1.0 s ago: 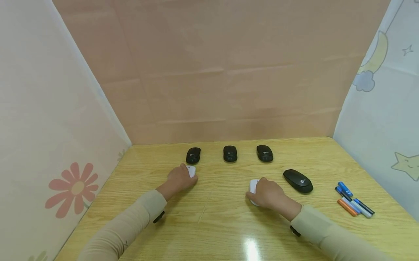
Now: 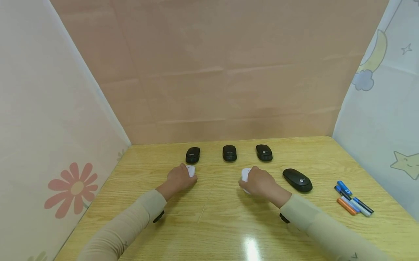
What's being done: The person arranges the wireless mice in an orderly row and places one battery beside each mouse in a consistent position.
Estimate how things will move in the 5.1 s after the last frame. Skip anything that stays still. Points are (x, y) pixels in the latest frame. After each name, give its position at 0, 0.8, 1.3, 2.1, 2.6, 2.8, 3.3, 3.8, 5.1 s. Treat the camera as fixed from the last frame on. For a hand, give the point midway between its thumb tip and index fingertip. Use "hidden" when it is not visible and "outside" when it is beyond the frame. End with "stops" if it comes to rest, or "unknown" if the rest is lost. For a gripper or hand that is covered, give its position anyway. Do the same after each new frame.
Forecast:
white wireless mouse: (249, 180) (237, 173) (231, 175) stops
right hand: (253, 181) (240, 173) (233, 177) (230, 179) (230, 178) (230, 179) (227, 180) (229, 177) (261, 166)

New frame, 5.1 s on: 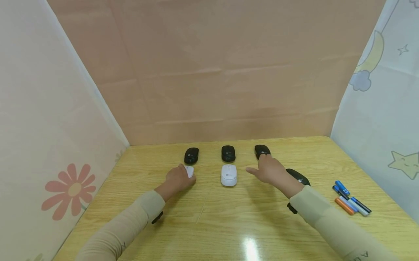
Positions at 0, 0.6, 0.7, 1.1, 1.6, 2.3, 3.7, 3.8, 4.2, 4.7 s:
black wireless mouse: (298, 178) (298, 178) (298, 178) (298, 178) (296, 180) (296, 180) (295, 179) (294, 178) (288, 176) (278, 174)
right hand: (260, 166) (277, 168) (280, 169) (290, 174) (294, 178) (295, 179) (295, 179) (295, 179) (290, 176) (281, 173)

